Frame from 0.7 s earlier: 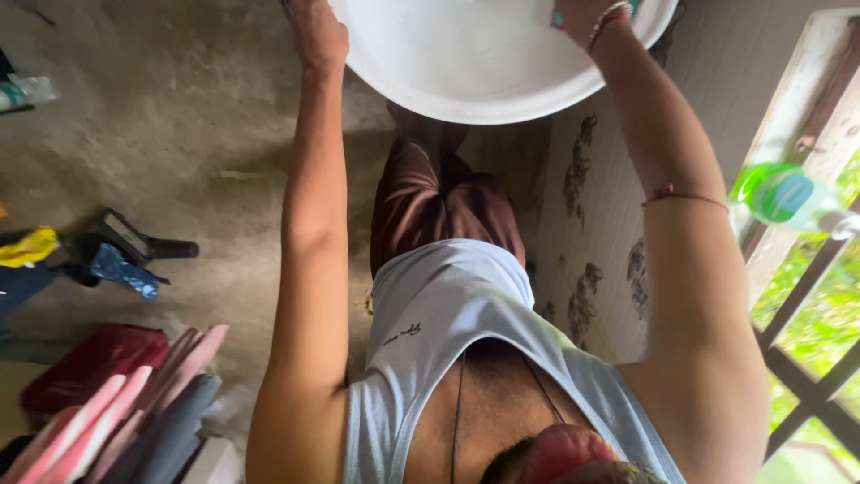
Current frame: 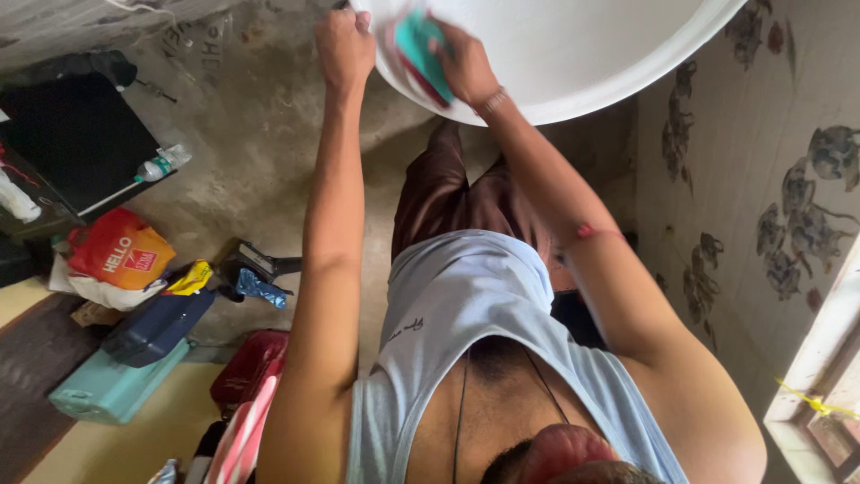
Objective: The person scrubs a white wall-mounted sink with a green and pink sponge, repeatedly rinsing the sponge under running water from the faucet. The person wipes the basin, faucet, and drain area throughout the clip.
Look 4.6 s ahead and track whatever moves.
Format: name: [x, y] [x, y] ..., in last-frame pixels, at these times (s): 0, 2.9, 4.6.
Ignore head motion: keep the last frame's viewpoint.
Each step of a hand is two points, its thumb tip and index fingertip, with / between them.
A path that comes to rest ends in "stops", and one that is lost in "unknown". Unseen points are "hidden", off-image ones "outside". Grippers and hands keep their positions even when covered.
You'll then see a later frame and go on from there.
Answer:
teal and red scrubbing sponge: [422, 56] hidden outside
left hand: [364, 14]/[358, 16] [353, 10]/outside [350, 17]/[337, 3]
right hand: [431, 41]/[433, 14] outside outside

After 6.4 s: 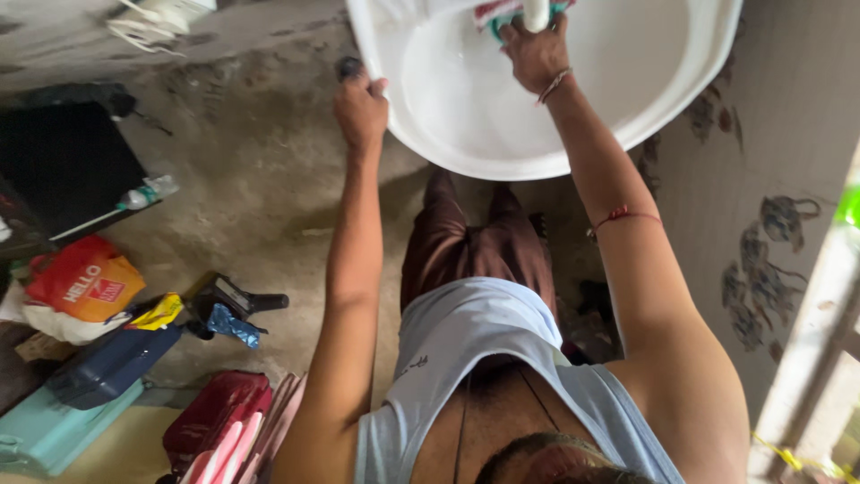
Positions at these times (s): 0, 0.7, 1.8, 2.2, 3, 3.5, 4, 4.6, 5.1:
teal and red scrubbing sponge: [517, 16] [454, 34] [614, 47] [516, 71] [459, 126] [609, 40] [452, 104] [571, 92] [502, 65]
left hand: [384, 81]/[374, 74] [401, 81]/[379, 59] [380, 83]/[364, 63] [383, 83]/[367, 66] [377, 77]/[363, 64] [366, 77]/[359, 66] [378, 68]/[371, 60] [377, 70]/[361, 52] [375, 79]/[357, 58]
right hand: [506, 48]/[508, 36] [440, 39]/[451, 33] [589, 60]/[595, 50] [505, 62]/[516, 44] [460, 106]/[457, 93] [582, 64]/[576, 53] [451, 92]/[447, 69] [555, 95]/[538, 75] [498, 72]/[498, 51]

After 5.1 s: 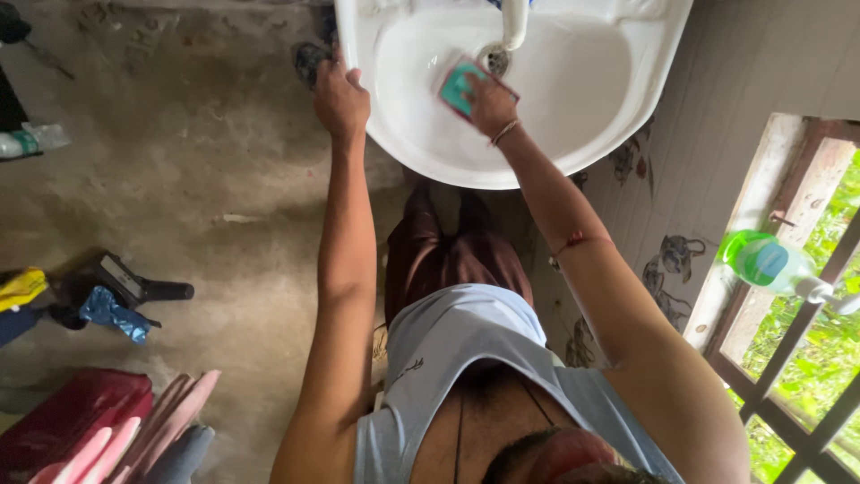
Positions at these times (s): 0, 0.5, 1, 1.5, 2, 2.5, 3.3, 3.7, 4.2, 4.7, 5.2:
teal and red scrubbing sponge: [470, 90] [492, 76] [497, 77] [496, 96] [507, 95] [481, 131] [383, 29] [427, 137] [532, 67] [528, 98] [469, 117]
left hand: [351, 74]/[336, 48] [339, 73]/[323, 50] [342, 74]/[326, 51] [343, 71]/[328, 48] [353, 74]/[340, 51] [368, 82]/[361, 56] [368, 90]/[355, 57] [366, 88]/[353, 57] [359, 89]/[339, 54] [360, 93]/[341, 59] [365, 89]/[348, 53]
right hand: [466, 96]/[469, 77] [485, 87]/[489, 66] [490, 85]/[491, 70] [491, 90]/[493, 79] [497, 90]/[505, 72] [472, 131]/[465, 113] [390, 12]/[393, 10] [430, 126]/[425, 112] [526, 73]/[526, 49] [521, 105]/[513, 91] [471, 111]/[460, 97]

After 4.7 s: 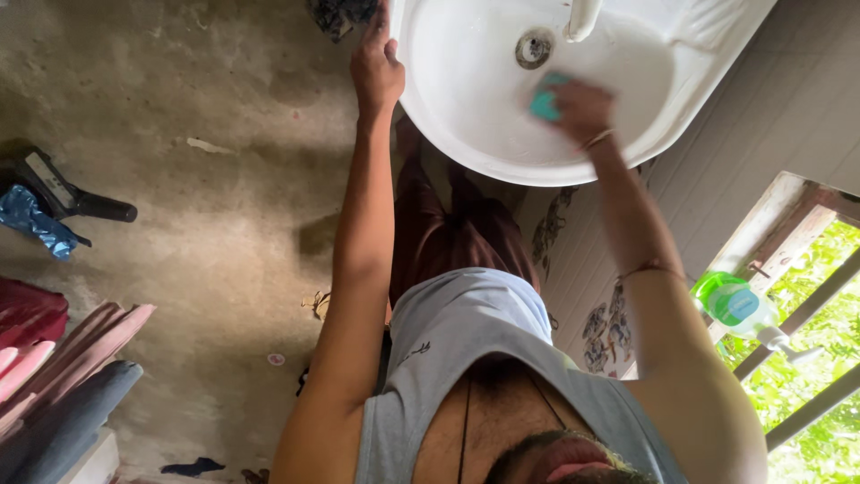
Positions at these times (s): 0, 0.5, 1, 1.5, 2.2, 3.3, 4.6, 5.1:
teal and red scrubbing sponge: [558, 100] [495, 102] [514, 115] [581, 102] [463, 83] [479, 115] [493, 62] [611, 117]
left hand: [393, 43]/outside [400, 40]/outside [400, 41]/outside [403, 45]/[397, 1] [399, 51]/[396, 6] [402, 46]/[398, 1] [397, 31]/[398, 8] [379, 40]/[377, 27]
right hand: [550, 105]/[546, 87] [498, 96]/[492, 79] [513, 97]/[510, 82] [567, 98]/[569, 83] [473, 72]/[478, 53] [484, 94]/[486, 79] [503, 58]/[507, 44] [578, 128]/[576, 112]

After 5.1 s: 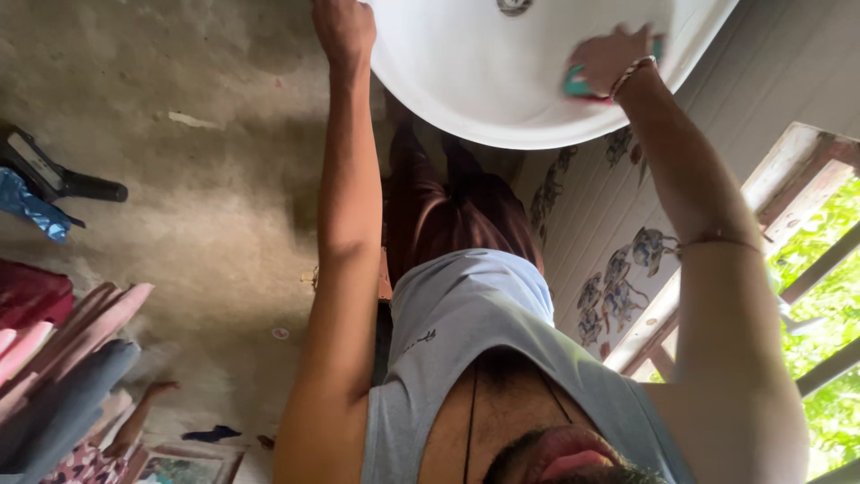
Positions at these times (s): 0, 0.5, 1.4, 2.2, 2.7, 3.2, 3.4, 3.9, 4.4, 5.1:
teal and red scrubbing sponge: [605, 74] [428, 43] [504, 40] [499, 59] [418, 45] [531, 80] [451, 64] [484, 85] [418, 3] outside
right hand: [570, 89]/[566, 71] [442, 20]/[447, 4] [496, 19]/outside [498, 49]/[498, 29] [422, 40]/[420, 10] [525, 77]/[515, 56] [453, 59]/[446, 29] [482, 81]/[470, 53] [425, 13]/outside outside

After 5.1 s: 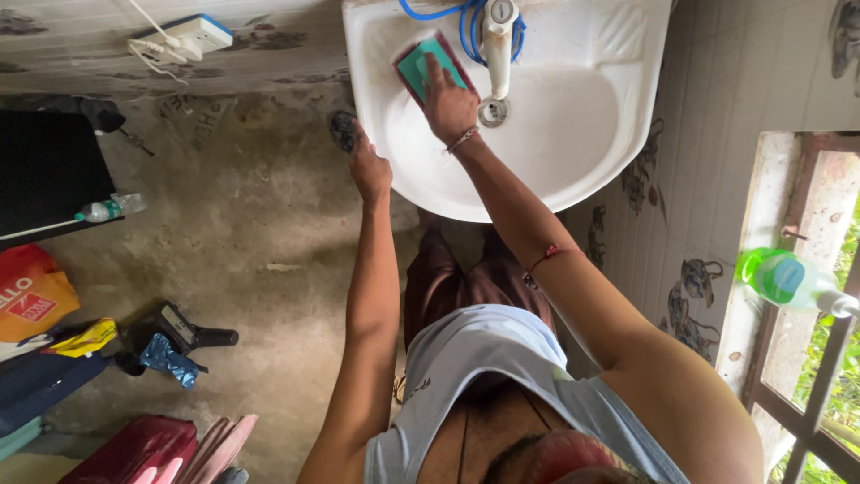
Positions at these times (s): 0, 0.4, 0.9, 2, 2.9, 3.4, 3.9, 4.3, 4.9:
teal and red scrubbing sponge: [430, 71] [401, 83] [411, 79] [438, 119] [405, 80] [442, 58] [447, 95] [434, 161] [463, 187]
right hand: [428, 88]/[432, 58] [396, 103]/[400, 67] [409, 89]/[410, 59] [436, 123]/[435, 99] [400, 92]/[403, 67] [441, 70]/[445, 42] [441, 105]/[442, 77] [433, 153]/[433, 135] [457, 174]/[455, 162]

